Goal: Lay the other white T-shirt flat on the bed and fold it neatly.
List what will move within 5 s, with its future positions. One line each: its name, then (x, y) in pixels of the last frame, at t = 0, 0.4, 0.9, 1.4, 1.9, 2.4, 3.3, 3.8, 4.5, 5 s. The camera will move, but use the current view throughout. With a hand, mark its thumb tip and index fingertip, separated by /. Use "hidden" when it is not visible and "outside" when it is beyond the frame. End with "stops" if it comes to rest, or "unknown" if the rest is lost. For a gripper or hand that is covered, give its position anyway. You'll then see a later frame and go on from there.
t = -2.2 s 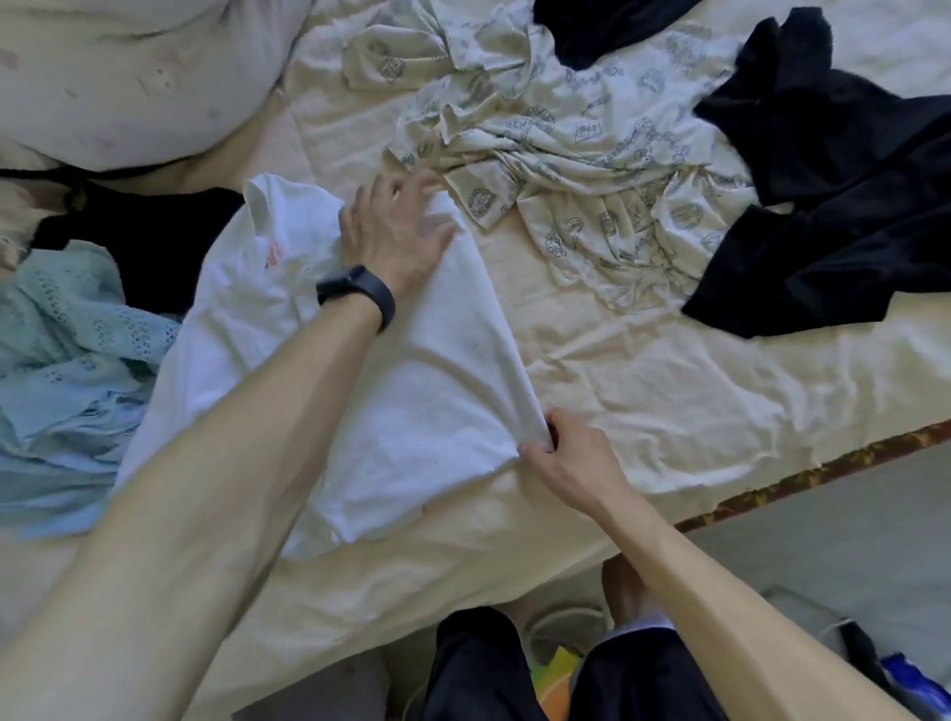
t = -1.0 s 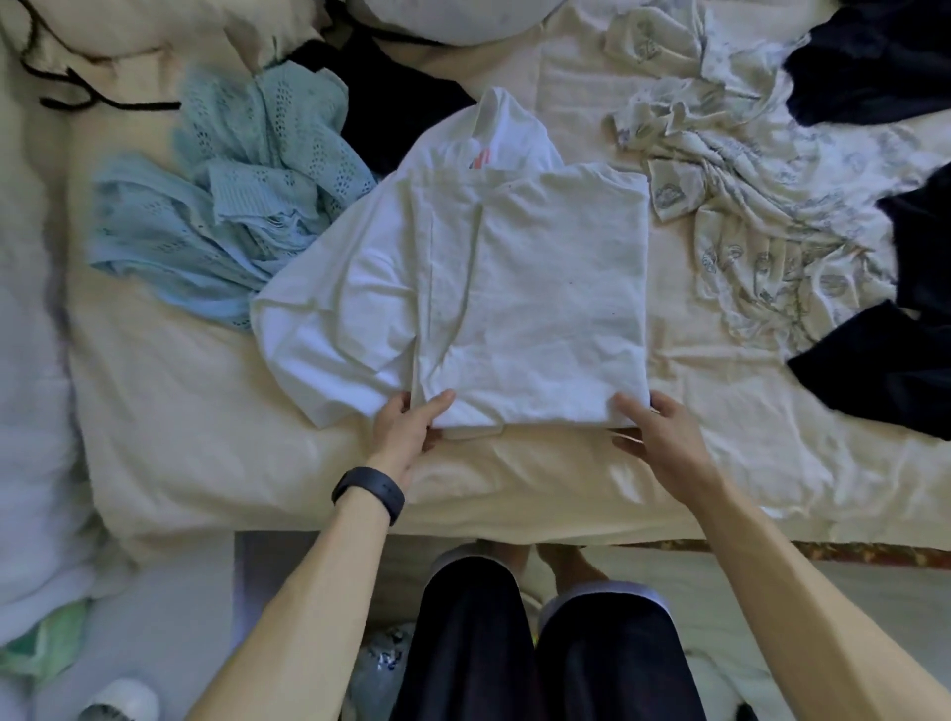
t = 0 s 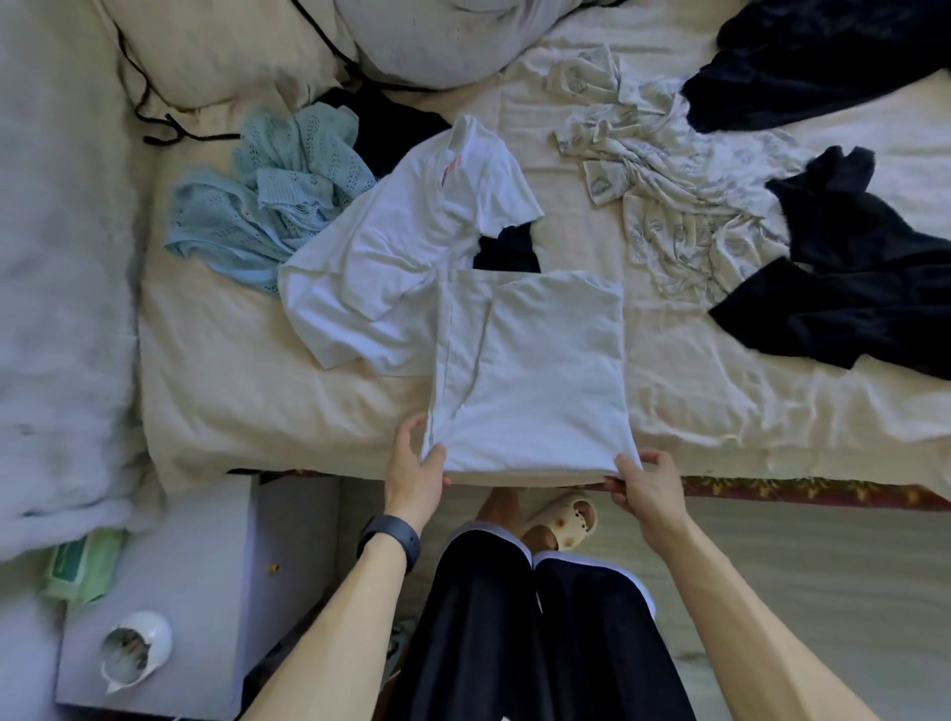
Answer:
folded white T-shirt: (530, 372) (534, 382) (539, 326) (530, 318) (530, 318) (535, 314) (529, 319) (533, 324) (611, 348) (609, 350)
left hand: (437, 440)/(431, 416) (447, 464)/(458, 450) (462, 300)/(458, 311) (454, 271)/(450, 287) (465, 293)/(443, 281) (483, 291)/(455, 257) (474, 309)/(444, 274) (465, 308)/(429, 319) (548, 307)/(513, 297) (554, 308)/(546, 305)
right hand: (620, 458)/(628, 457) (629, 474)/(614, 463) (647, 317)/(639, 336) (618, 279)/(617, 303) (613, 311)/(613, 335) (628, 314)/(641, 326) (618, 323)/(626, 321) (599, 320)/(604, 319) (682, 369)/(695, 363) (684, 387)/(696, 365)

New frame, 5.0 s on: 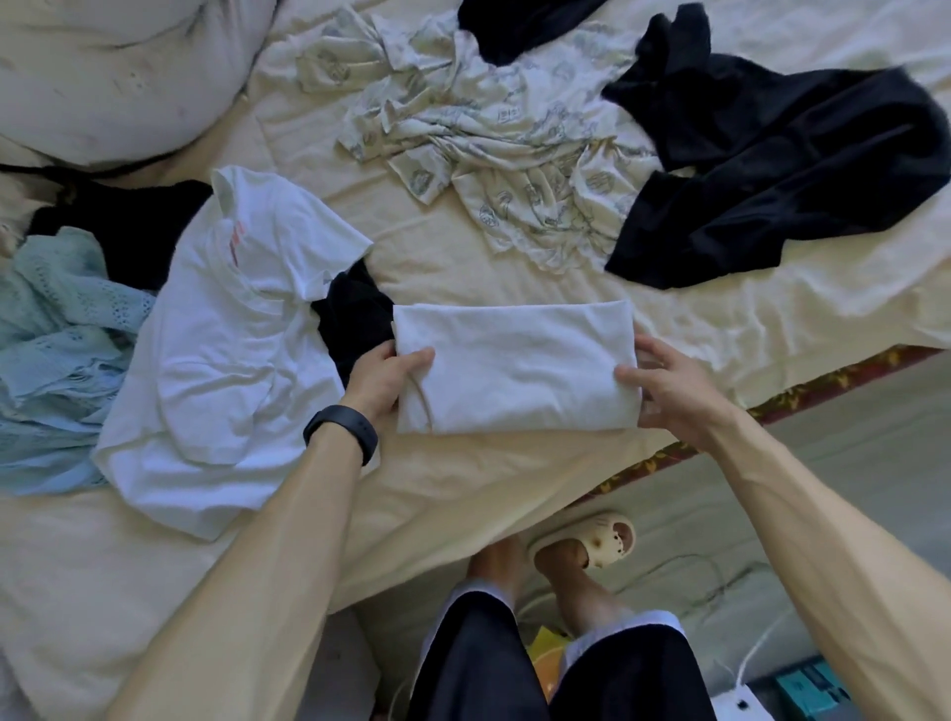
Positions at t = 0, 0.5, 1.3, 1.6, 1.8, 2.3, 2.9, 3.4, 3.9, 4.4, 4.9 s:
folded white T-shirt: (516, 367) (668, 372) hidden hidden hidden hidden outside outside outside outside outside
left hand: (432, 351)/(425, 347) (528, 321)/(503, 276) unknown
right hand: (615, 371)/(617, 337) (825, 406)/(862, 334) unknown

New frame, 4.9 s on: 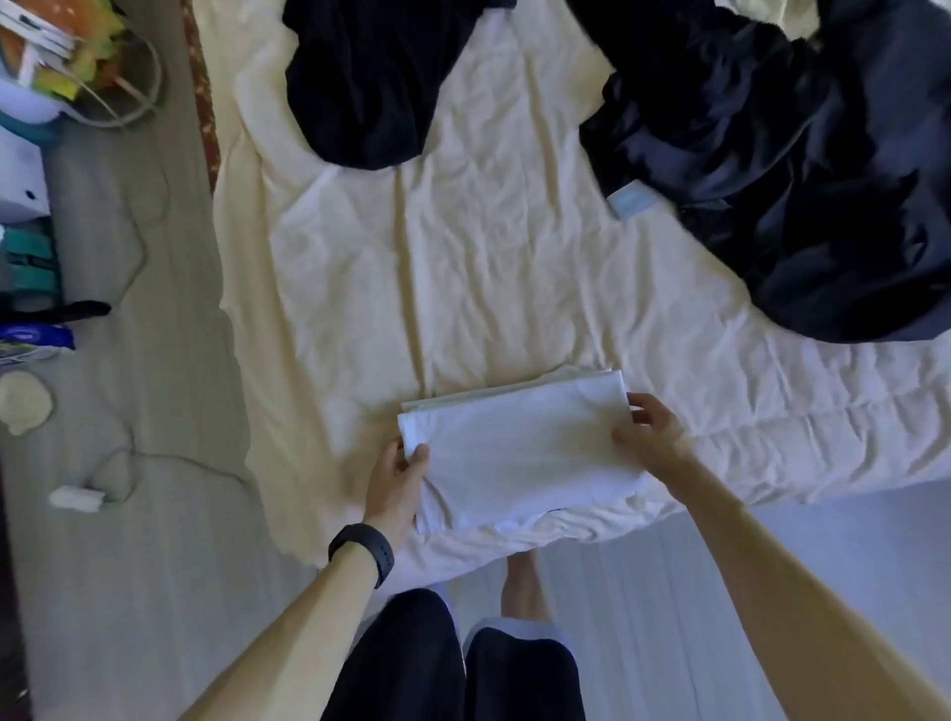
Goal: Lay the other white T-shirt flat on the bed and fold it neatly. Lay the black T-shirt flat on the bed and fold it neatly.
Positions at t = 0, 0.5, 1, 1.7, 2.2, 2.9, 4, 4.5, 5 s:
folded white T-shirt: (520, 450) (523, 439) (525, 467) (516, 451) (518, 446) (505, 447) (500, 431) stops
left hand: (423, 442)/(428, 448) (411, 428)/(413, 427) (430, 460)/(434, 460) (421, 443)/(419, 448) (511, 475)/(498, 417) (441, 431)/(436, 390) (321, 687)/(362, 620) unknown
right hand: (618, 433)/(612, 403) (626, 392)/(631, 384) (623, 431)/(621, 419) (618, 399)/(621, 406) (535, 447)/(541, 403) (552, 425)/(571, 382) outside unknown

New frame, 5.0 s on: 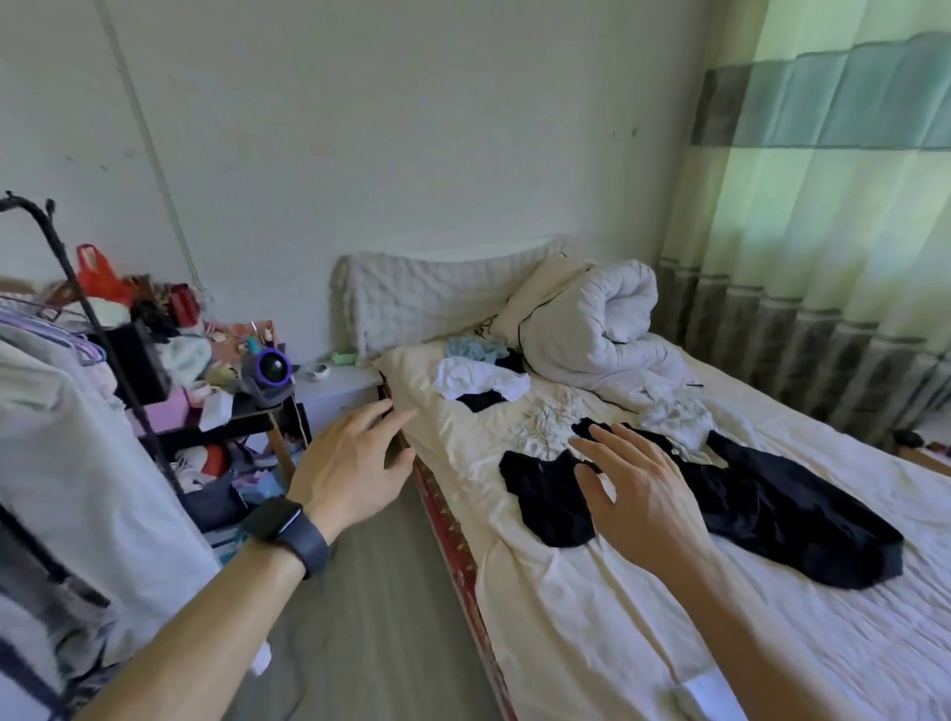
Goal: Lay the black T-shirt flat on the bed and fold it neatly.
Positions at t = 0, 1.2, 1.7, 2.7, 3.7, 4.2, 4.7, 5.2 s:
black T-shirt with leopard lettering: (547, 495) (547, 495) (547, 495) (531, 369) (529, 287) (533, 284) (521, 295) (501, 314)
left hand: (412, 442)/(413, 401) (465, 407)/(473, 404) (476, 431)/(487, 431) (529, 321)/(550, 313) (524, 224)/(522, 220) (524, 226)/(521, 230) (515, 242)/(520, 239) (481, 272)/(484, 274)
right hand: (585, 473)/(577, 445) (513, 418)/(517, 413) (513, 447)/(534, 452) (550, 323)/(547, 316) (534, 262)/(538, 263) (555, 235)/(561, 221) (547, 248)/(548, 248) (541, 277)/(537, 270)

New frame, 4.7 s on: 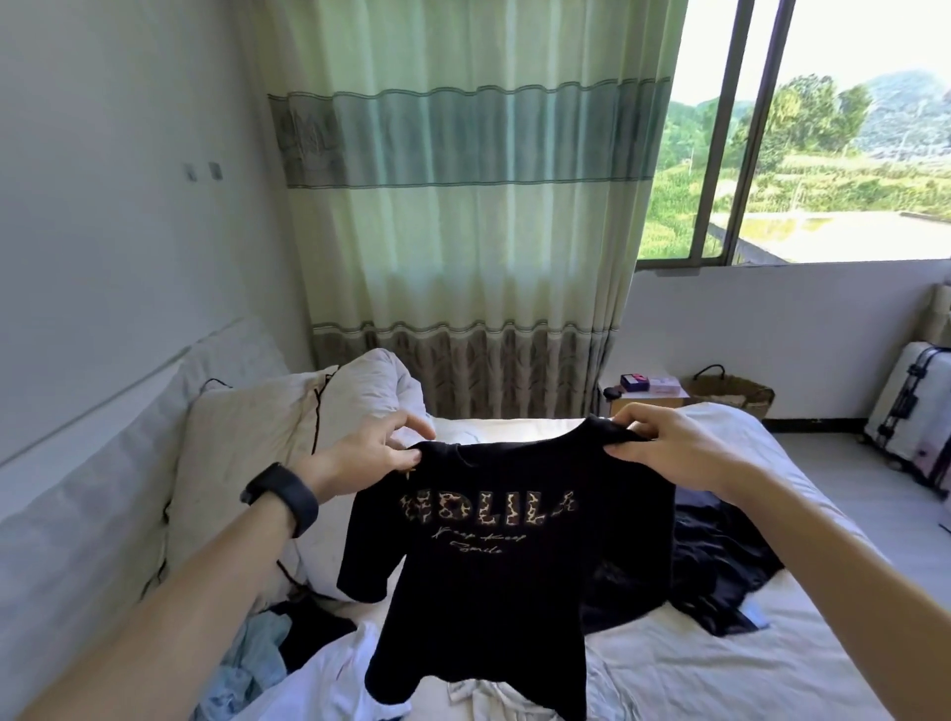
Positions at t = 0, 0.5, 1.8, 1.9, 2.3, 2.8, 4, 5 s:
black T-shirt with leopard lettering: (498, 557) (479, 636) (390, 713) (389, 708) outside outside outside outside
left hand: (417, 455)/(432, 442) (395, 602)/(397, 594) (305, 648)/(292, 659) (311, 657)/(291, 662) (313, 691)/(333, 665) (316, 672)/(299, 672) outside outside
right hand: (607, 443)/(610, 442) (582, 502)/(573, 495) (475, 660)/(466, 648) (496, 661)/(480, 650) (479, 702)/(488, 690) (522, 651)/(523, 649) outside outside

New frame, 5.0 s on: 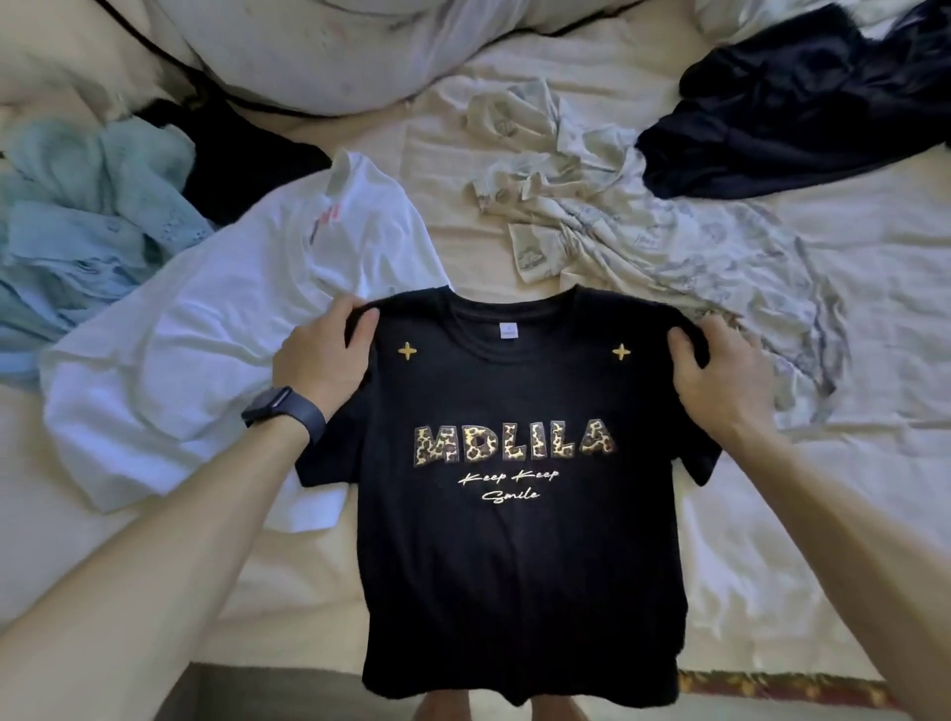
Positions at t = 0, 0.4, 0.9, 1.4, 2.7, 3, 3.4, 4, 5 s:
black T-shirt with leopard lettering: (517, 483) (522, 480) (544, 473) (560, 482) (511, 481) (519, 477) (513, 475) (536, 486) (513, 487)
left hand: (369, 310)/(361, 313) (422, 309)/(412, 262) (602, 279)/(591, 264) (745, 384)/(743, 351) (597, 327)/(586, 322) (634, 316)/(611, 307) (614, 344)/(576, 347) (573, 394)/(565, 339) (476, 496)/(456, 432)
right hand: (674, 330)/(684, 341) (678, 351)/(707, 349) (747, 373)/(758, 375) (703, 434)/(754, 406) (623, 448)/(624, 461) (655, 438)/(642, 459) (607, 448)/(600, 466) (619, 474)/(618, 502) (602, 445)/(632, 399)

